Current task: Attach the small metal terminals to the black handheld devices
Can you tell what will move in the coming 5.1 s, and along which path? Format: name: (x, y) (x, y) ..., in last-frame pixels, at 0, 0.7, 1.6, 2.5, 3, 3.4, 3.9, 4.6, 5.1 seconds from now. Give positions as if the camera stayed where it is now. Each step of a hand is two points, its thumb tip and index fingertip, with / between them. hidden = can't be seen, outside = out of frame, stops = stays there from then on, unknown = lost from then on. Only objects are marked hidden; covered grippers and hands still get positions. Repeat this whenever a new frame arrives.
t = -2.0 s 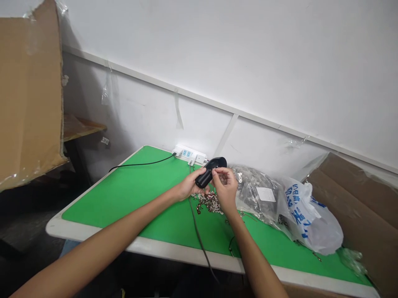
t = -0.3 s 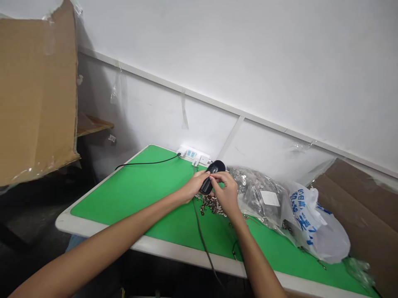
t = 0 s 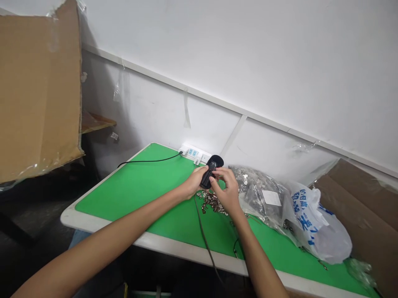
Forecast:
right hand: (213, 178)/(212, 173) (215, 176)/(213, 177) (213, 176)/(211, 179) (208, 185)/(205, 178) (208, 185)/(205, 178) (209, 188)/(206, 178) (205, 187)/(202, 178) stops

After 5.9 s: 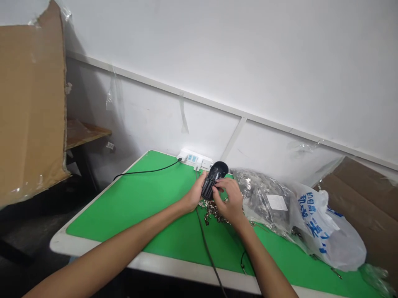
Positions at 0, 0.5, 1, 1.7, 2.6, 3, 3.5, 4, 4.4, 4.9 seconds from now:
black plastic handheld device: (214, 179) (218, 183) (219, 184) (215, 181) (216, 183) (215, 183) (219, 186) stops
left hand: (209, 170)/(216, 178) (210, 178)/(219, 174) (210, 183)/(219, 174) (216, 178)/(214, 180) (216, 179)/(214, 184) (216, 179)/(214, 183) (218, 185)/(219, 188) stops
right hand: (215, 188)/(216, 188) (213, 187)/(235, 172) (212, 189)/(234, 174) (203, 203)/(206, 189) (202, 202)/(205, 189) (203, 202)/(206, 189) (207, 206)/(210, 193) (207, 208)/(211, 195) (208, 210)/(211, 196) (205, 208)/(209, 195)

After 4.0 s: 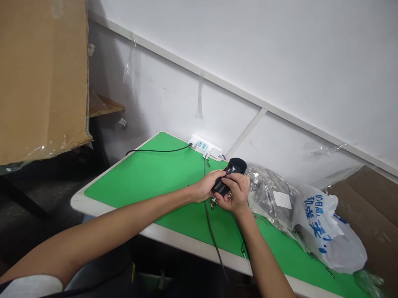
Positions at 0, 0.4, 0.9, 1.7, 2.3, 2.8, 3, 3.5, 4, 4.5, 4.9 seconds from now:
black plastic handheld device: (229, 175) (231, 176) (230, 175) (230, 168) (237, 184) (234, 187) (232, 187) (231, 189) (231, 189) (231, 191) (237, 188)
left hand: (229, 173)/(227, 178) (231, 174)/(228, 177) (231, 174)/(228, 176) (229, 176)/(230, 160) (235, 195)/(238, 183) (233, 198)/(227, 193) (232, 199)/(226, 194) (232, 203)/(224, 194) (231, 204)/(221, 195) (232, 204)/(222, 195) (236, 198)/(223, 191)
right hand: (216, 192)/(220, 181) (217, 194)/(220, 182) (214, 192)/(218, 180) (229, 181)/(241, 169) (259, 178)/(229, 178) (256, 184)/(226, 185) (255, 188)/(226, 186) (249, 192)/(226, 189) (249, 193)/(227, 191) (246, 191)/(225, 191) (255, 183)/(232, 183)

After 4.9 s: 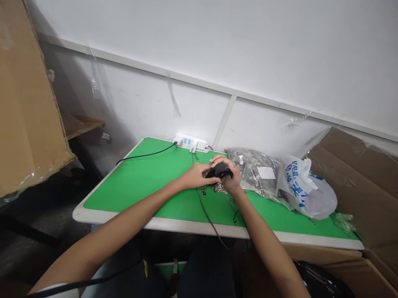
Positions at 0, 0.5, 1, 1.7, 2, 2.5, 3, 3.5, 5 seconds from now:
black plastic handheld device: (219, 171) (217, 169) (212, 162) (214, 162) (206, 154) (205, 155) (205, 157) (207, 159) (229, 162)
left hand: (220, 181)/(210, 178) (220, 175)/(211, 176) (209, 166)/(211, 157) (214, 169)/(215, 155) (209, 154)/(206, 151) (210, 155)/(207, 156) (211, 158)/(208, 156) (213, 160)/(208, 159) (213, 161)/(210, 153)
right hand: (230, 163)/(213, 168) (232, 161)/(214, 164) (217, 156)/(213, 153) (225, 152)/(217, 153) (222, 153)/(218, 153) (212, 160)/(210, 157) (211, 160)/(209, 160) (212, 162)/(209, 162) (240, 150)/(233, 151)

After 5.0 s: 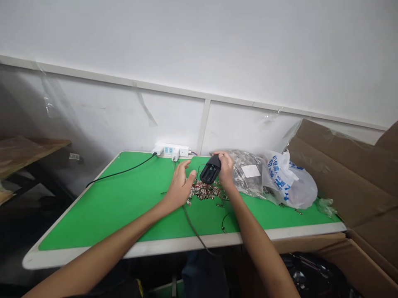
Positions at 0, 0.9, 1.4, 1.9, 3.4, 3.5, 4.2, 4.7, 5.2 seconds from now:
black plastic handheld device: (211, 169) (194, 158) (189, 154) (192, 153) (189, 165) (188, 166) (184, 161) (206, 171) (211, 172)
left hand: (193, 171)/(190, 162) (195, 168)/(195, 167) (191, 166)/(190, 162) (189, 165)/(190, 161) (187, 164)/(187, 170) (187, 164)/(187, 170) (183, 163)/(182, 166) (191, 167)/(198, 177) (194, 180)/(198, 178)
right hand: (220, 155)/(214, 156) (212, 157)/(213, 153) (194, 167)/(197, 175) (194, 169)/(197, 176) (189, 180)/(184, 183) (189, 180)/(184, 183) (189, 175)/(193, 162) (216, 155)/(206, 162) (210, 156)/(202, 165)

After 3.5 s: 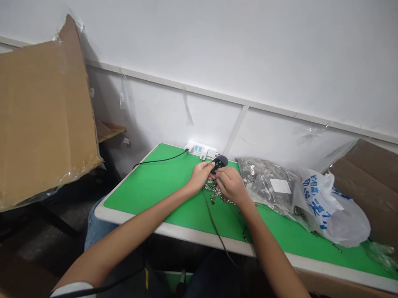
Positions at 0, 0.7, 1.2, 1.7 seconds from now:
black plastic handheld device: (219, 164) (216, 159) (233, 172) (239, 174)
left hand: (218, 162)/(216, 168) (214, 160)/(212, 163) (224, 165)/(227, 176) (224, 178)/(228, 177)
right hand: (218, 177)/(213, 179) (218, 172)/(224, 161) (247, 158)/(235, 164) (241, 159)/(232, 165)

